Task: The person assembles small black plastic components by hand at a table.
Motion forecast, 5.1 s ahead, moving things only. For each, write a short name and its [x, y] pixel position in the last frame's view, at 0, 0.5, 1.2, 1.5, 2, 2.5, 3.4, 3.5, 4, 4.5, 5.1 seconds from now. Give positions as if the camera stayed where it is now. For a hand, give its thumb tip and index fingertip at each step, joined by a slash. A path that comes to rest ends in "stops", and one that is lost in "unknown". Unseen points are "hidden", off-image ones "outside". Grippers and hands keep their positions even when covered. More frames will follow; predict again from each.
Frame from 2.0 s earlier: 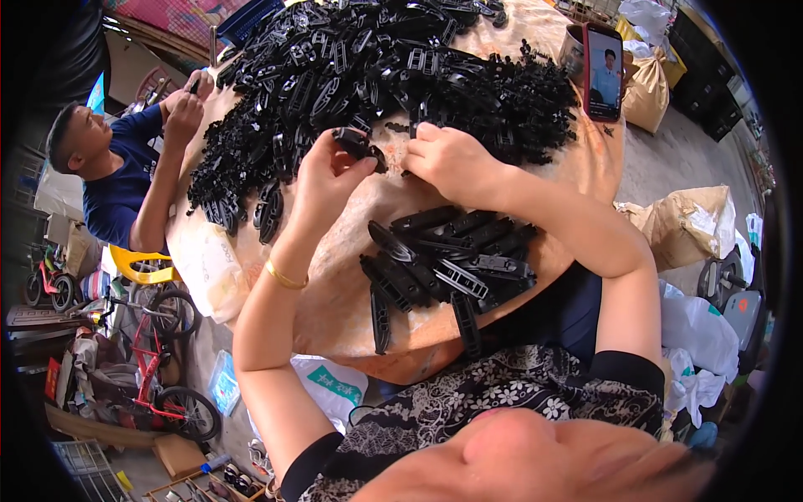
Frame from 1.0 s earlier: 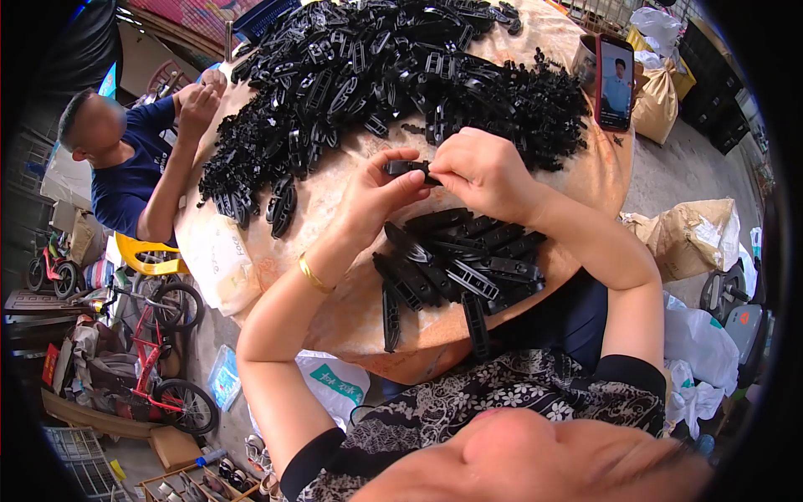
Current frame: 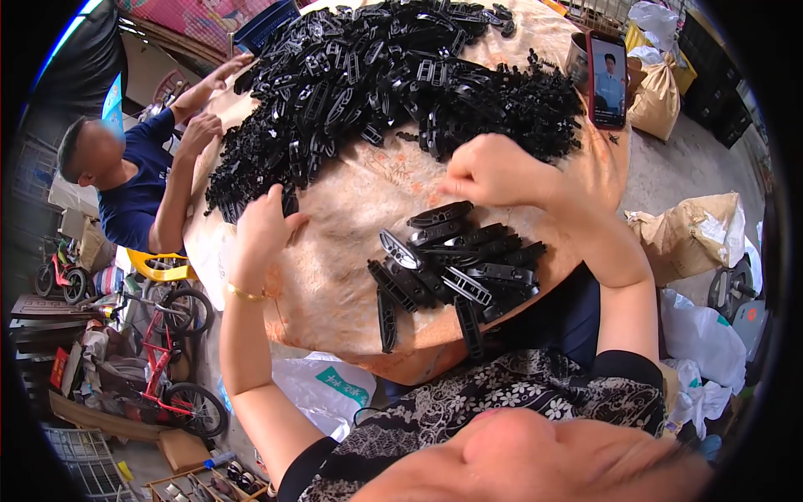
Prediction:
black oblong plastic shell: [290, 201] [426, 168] [428, 159] [433, 161] [429, 157] [436, 151] [440, 158] [452, 169] [480, 232] stops
black oblong plastic shell: hidden hidden hidden hidden hidden hidden hidden hidden [431, 164] [454, 171] [444, 171]
left hand: [301, 217]/[279, 189] [425, 184]/[419, 158] [432, 158]/[427, 146] [439, 168]/[441, 149] [437, 165]/[438, 144] [426, 152]/[428, 132] [442, 171]/[441, 145] [454, 188]/[459, 161] [423, 168]/[419, 147] [454, 181]/[454, 162] [451, 173]/[452, 156]
right hand: [445, 186]/[463, 185] [494, 136]/[481, 126] [454, 130]/[438, 115] [447, 144]/[438, 130] [447, 152]/[443, 143] [446, 154]/[441, 139] [458, 166]/[450, 145] [471, 158]/[464, 144] [482, 185]/[484, 181] [471, 167]/[466, 155] [469, 173]/[467, 162]

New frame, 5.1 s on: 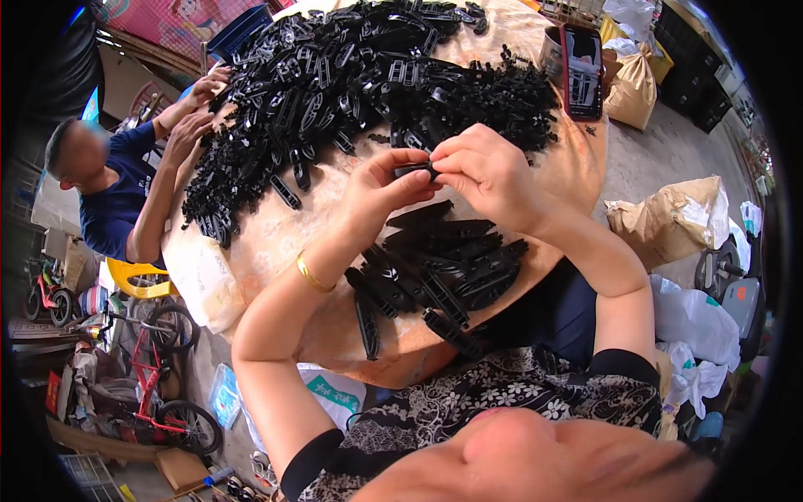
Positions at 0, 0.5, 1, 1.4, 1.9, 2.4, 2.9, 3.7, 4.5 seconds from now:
black oblong plastic shell: [418, 172] [448, 188] [480, 218] [480, 218] [480, 218] [480, 218] hidden hidden hidden
black oblong plastic shell: hidden hidden [421, 165] [424, 189] [427, 167] [429, 171] [455, 211] [464, 219] hidden
black oblong plastic shell: hidden [443, 148] [443, 148] [443, 148] [443, 148] [443, 148] [443, 148] [409, 166] [425, 169]
left hand: [425, 173]/[425, 157] [438, 190]/[440, 161] [408, 174]/[421, 148] [429, 199]/[426, 176] [429, 179]/[430, 159] [424, 171]/[422, 154] [433, 179]/[442, 150] [421, 170]/[409, 134] [432, 172]/[424, 156]
right hand: [443, 172]/[441, 162] [468, 195]/[461, 177] [480, 188]/[484, 169] [486, 177]/[485, 170] [455, 167]/[457, 157] [446, 182]/[443, 166] [476, 215]/[471, 200] [470, 182]/[471, 174] [450, 181]/[452, 169]

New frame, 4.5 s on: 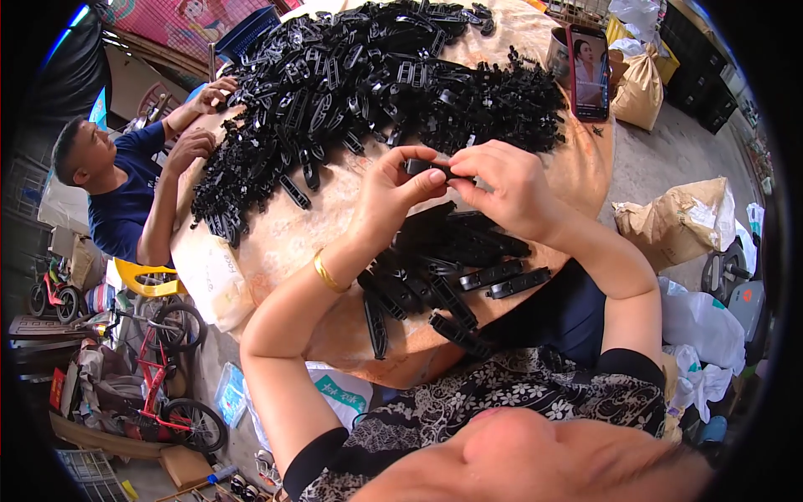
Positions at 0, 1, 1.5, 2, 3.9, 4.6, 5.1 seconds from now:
black oblong plastic shell: [433, 169] [435, 176] [482, 218] [481, 213] hidden hidden hidden
black oblong plastic shell: hidden hidden hidden [420, 156] [430, 187] [436, 188] [447, 193]
left hand: [440, 172]/[432, 156] [442, 184]/[434, 155] [460, 272]/[478, 228] [438, 181]/[425, 144] [424, 162]/[441, 154] [439, 197]/[442, 178] [443, 209]/[448, 178]
right hand: [458, 181]/[460, 170] [456, 184]/[447, 161] [478, 159]/[475, 137] [472, 165]/[474, 132] [467, 187]/[457, 181] [476, 202]/[460, 190] [465, 201]/[457, 172]

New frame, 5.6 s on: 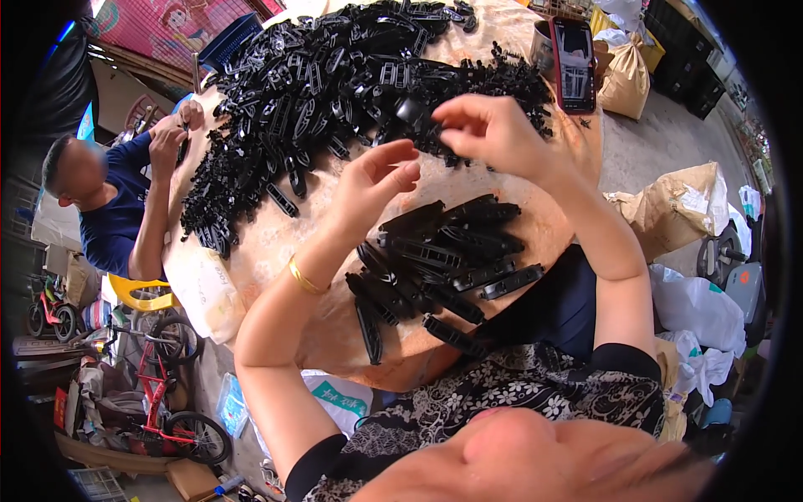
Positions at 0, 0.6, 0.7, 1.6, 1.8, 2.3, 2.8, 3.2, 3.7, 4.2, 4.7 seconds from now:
black oblong plastic shell: [415, 117] [412, 169] [417, 175] [429, 179] [425, 175] [420, 177] [425, 189] [440, 191] [469, 208] stops
black oblong plastic shell: hidden hidden hidden hidden hidden hidden hidden hidden [376, 131] [375, 133] [435, 174]
left hand: [414, 165]/[411, 146] [415, 166]/[415, 160] [420, 172]/[420, 164] [434, 189]/[432, 165] [431, 184]/[429, 163] [407, 158]/[421, 141] [432, 187]/[441, 183] [437, 213]/[442, 177] [392, 158]/[389, 134] [376, 143]/[377, 122] [427, 183]/[426, 160]
right hand: [447, 139]/[438, 120] [475, 161]/[471, 152] [481, 154]/[474, 147] [443, 177]/[446, 163] [449, 179]/[448, 169] [455, 174]/[446, 165] [456, 195]/[444, 179] [460, 196]/[448, 169] [485, 174]/[481, 160] [471, 136]/[466, 128] [462, 168]/[452, 155]

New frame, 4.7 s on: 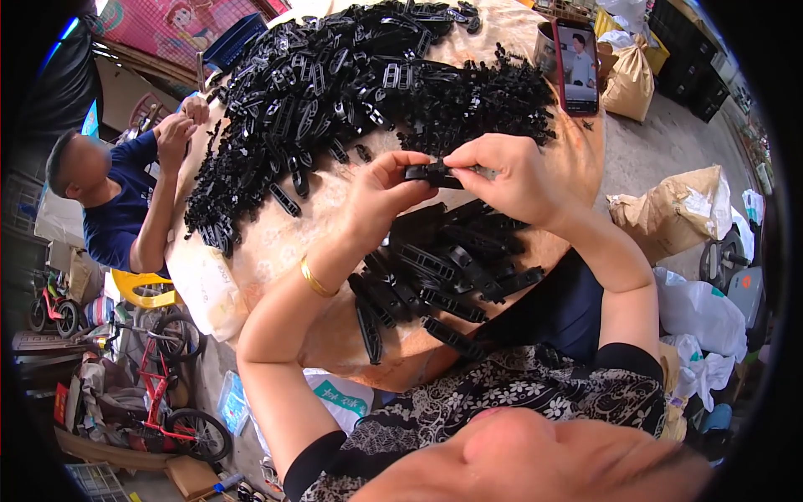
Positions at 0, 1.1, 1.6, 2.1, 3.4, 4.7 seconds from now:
black oblong plastic shell: [434, 176] [440, 199] [436, 213] stops
black oblong plastic shell: hidden hidden [374, 113] [432, 173] [431, 178] [453, 201]
left hand: [427, 185]/[426, 162] [407, 168]/[406, 130] [372, 127]/[386, 111] [438, 183]/[432, 160] [424, 151]/[443, 163] [425, 159]/[426, 143]
right hand: [461, 170]/[452, 157] [452, 205]/[443, 184] [470, 169]/[464, 157] [468, 146]/[453, 127] [456, 177]/[448, 163] [442, 72]/[446, 59]

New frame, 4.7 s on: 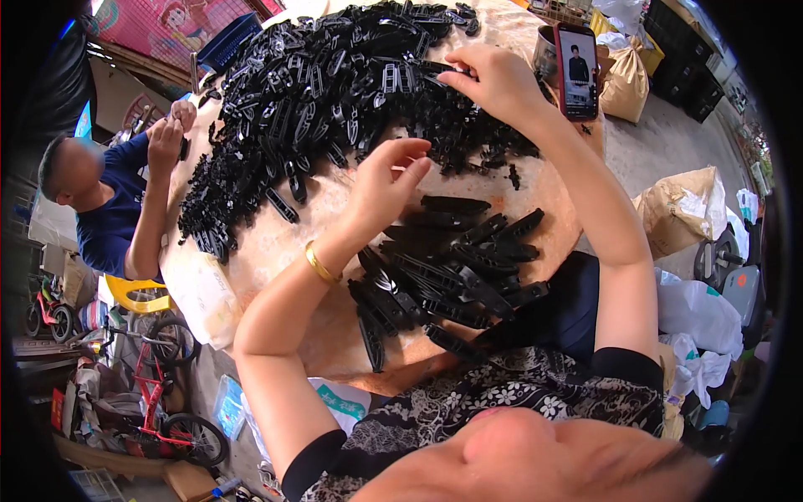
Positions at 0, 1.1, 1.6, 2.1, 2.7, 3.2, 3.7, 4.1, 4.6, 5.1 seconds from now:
black oblong plastic shell: [442, 70] [429, 166] [441, 167] [438, 159] [470, 206] [458, 205] stops
black oblong plastic shell: hidden hidden hidden hidden [480, 70] [407, 140] [434, 163] [450, 175] [442, 167] [436, 166]
left hand: [427, 163]/[428, 147] [429, 166]/[428, 144] [438, 175]/[437, 154] [435, 165]/[428, 146] [473, 253]/[486, 210] [408, 135]/[426, 139] [432, 165]/[434, 152] [446, 181]/[449, 162] [440, 172]/[440, 152] [420, 147]/[434, 133]
right hand: [444, 75]/[449, 62] [503, 176]/[499, 163] [459, 160]/[454, 152] [450, 168]/[449, 156] [479, 74]/[476, 57] [443, 155]/[435, 134] [492, 170]/[486, 153] [478, 154]/[470, 135] [463, 167]/[466, 159] [472, 165]/[464, 155]

